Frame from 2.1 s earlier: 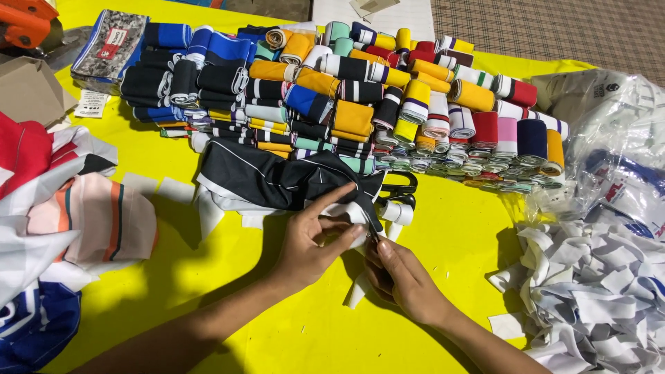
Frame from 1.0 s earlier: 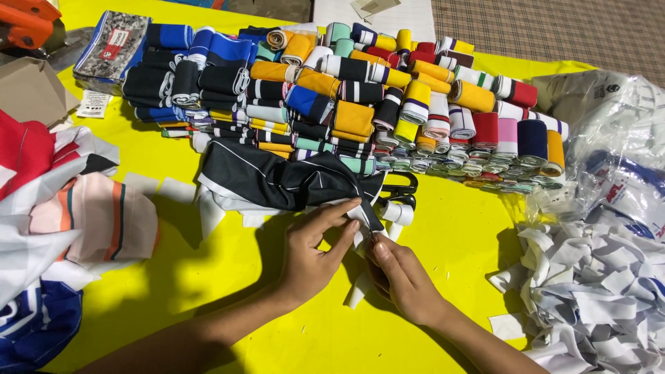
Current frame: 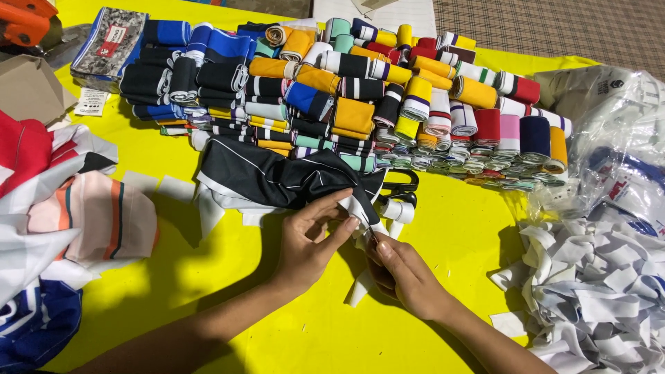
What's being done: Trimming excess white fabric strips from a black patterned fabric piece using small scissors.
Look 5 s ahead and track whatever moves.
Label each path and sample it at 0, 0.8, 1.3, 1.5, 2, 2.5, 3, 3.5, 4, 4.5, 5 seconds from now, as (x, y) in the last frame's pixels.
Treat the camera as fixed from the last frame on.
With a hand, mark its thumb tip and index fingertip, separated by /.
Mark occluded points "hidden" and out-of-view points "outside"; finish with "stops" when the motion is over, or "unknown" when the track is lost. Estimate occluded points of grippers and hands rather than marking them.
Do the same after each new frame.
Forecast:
small thread snip scissors: (373, 238) (376, 238) (373, 241) (374, 241) (375, 243) (375, 243) (376, 243) (375, 242) (376, 243) (375, 246) (381, 253)
left hand: (353, 223)/(352, 193) (361, 234)/(354, 191) (362, 237)/(355, 192) (363, 238)/(356, 194) (363, 240)/(356, 194) (364, 243)/(357, 195) (366, 244)/(357, 197) (368, 248)/(358, 197) (366, 246)/(353, 192) (366, 246)/(355, 192) (356, 233)/(341, 179)
right hand: (376, 244)/(383, 269) (378, 243)/(382, 270) (377, 247)/(382, 272) (377, 248)/(381, 272) (378, 249)/(381, 274) (378, 249)/(380, 273) (378, 250)/(378, 272) (377, 250)/(378, 273) (380, 250)/(380, 273) (380, 253)/(368, 269) (375, 256)/(364, 257)

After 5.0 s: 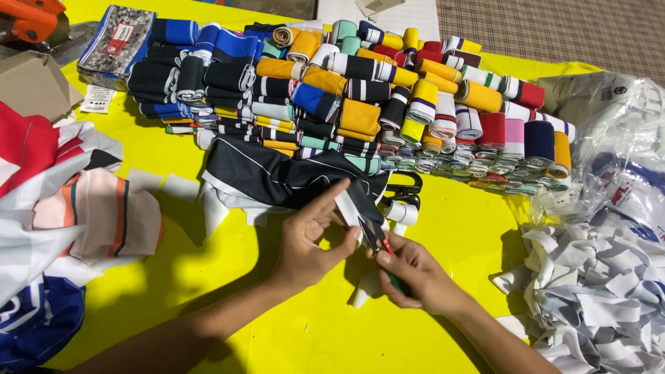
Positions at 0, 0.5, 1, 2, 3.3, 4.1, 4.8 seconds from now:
small thread snip scissors: (384, 255) (376, 242) (376, 247) (373, 243) stops
left hand: (360, 234)/(346, 180) (355, 229)/(341, 175) (368, 243)/(359, 188) (367, 242)/(355, 184) stops
right hand: (378, 257)/(367, 258) (387, 239)/(353, 252) (379, 246)/(366, 265) (376, 247)/(376, 278) (378, 247)/(372, 276) (379, 247)/(379, 277) (379, 249)/(377, 278)

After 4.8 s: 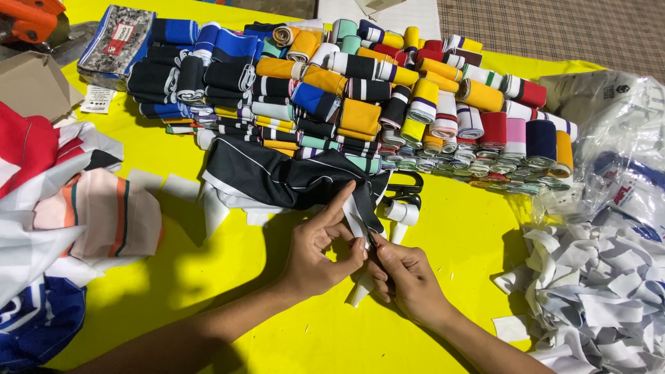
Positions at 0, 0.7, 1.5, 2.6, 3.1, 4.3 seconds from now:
left hand: (367, 246)/(354, 185) (369, 248)/(355, 187) (369, 251)/(358, 189) (371, 254)/(361, 192) (371, 258)/(363, 194) (362, 237)/(365, 196)
right hand: (379, 250)/(377, 278) (379, 249)/(373, 278) (378, 247)/(366, 270) (381, 247)/(363, 268) (383, 247)/(372, 274) (384, 247)/(374, 277)

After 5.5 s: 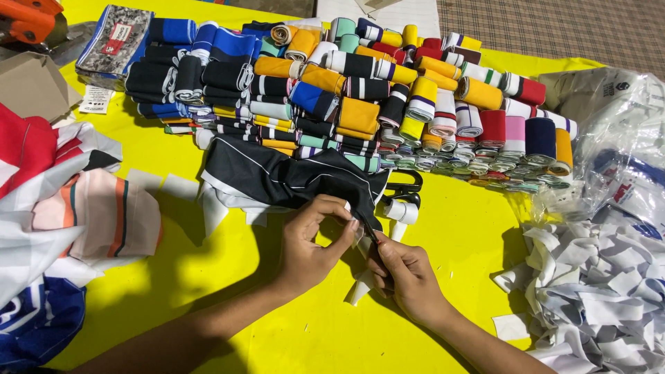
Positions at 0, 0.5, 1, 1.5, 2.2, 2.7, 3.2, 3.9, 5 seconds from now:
left hand: (355, 225)/(350, 219) (358, 227)/(351, 187) (363, 230)/(351, 192) (363, 233)/(352, 193) (364, 235)/(349, 191) (364, 237)/(349, 194) (364, 238)/(352, 195) (370, 240)/(353, 195) (370, 243)/(355, 196)
right hand: (380, 245)/(380, 278) (380, 245)/(366, 264) (382, 245)/(378, 275) (380, 246)/(365, 267) (380, 246)/(371, 273) (381, 247)/(365, 267) (381, 247)/(364, 266) stops

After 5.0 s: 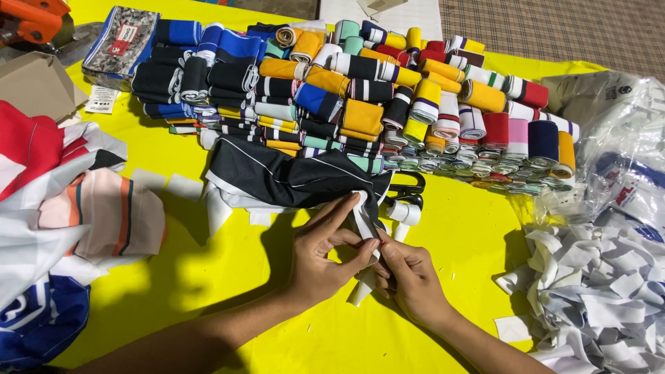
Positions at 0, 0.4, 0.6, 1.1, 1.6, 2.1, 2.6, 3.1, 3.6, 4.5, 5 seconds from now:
left hand: (373, 244)/(358, 197) (372, 244)/(357, 198) (366, 236)/(345, 188) (345, 210)/(358, 174) (351, 214)/(352, 183) (352, 211)/(341, 168) (354, 219)/(343, 167) (366, 233)/(347, 174) (366, 235)/(348, 175) (370, 240)/(355, 179) (373, 246)/(358, 182)
right hand: (383, 247)/(366, 263) (383, 245)/(365, 262) (385, 244)/(371, 265) (384, 246)/(357, 240) (383, 245)/(356, 243) (378, 245)/(372, 270) (381, 245)/(354, 246) (383, 244)/(369, 265) (381, 245)/(357, 249) (382, 246)/(372, 266) (383, 245)/(372, 267)

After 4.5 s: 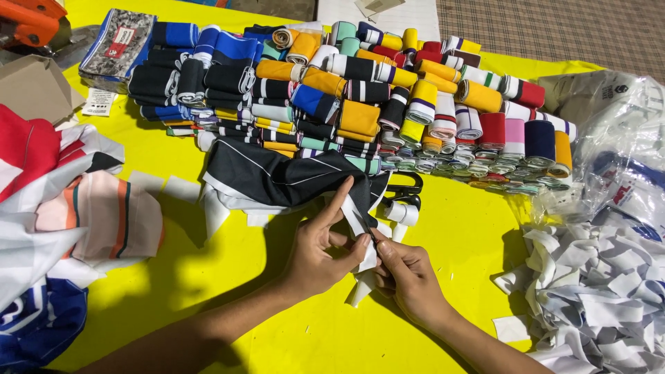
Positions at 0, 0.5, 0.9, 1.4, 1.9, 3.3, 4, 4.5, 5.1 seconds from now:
left hand: (368, 241)/(352, 180) (370, 247)/(355, 183) (370, 248)/(353, 183) (371, 250)/(356, 185) (371, 254)/(357, 187) (373, 261)/(362, 191) (373, 263)/(365, 193) (371, 259)/(365, 192) (354, 220)/(349, 198)
right hand: (379, 247)/(370, 267) (381, 246)/(370, 267) (379, 247)/(368, 270) (381, 247)/(366, 267) (381, 247)/(367, 268) (382, 246)/(371, 272) (384, 246)/(373, 274) (384, 243)/(381, 276) (380, 245)/(355, 244)

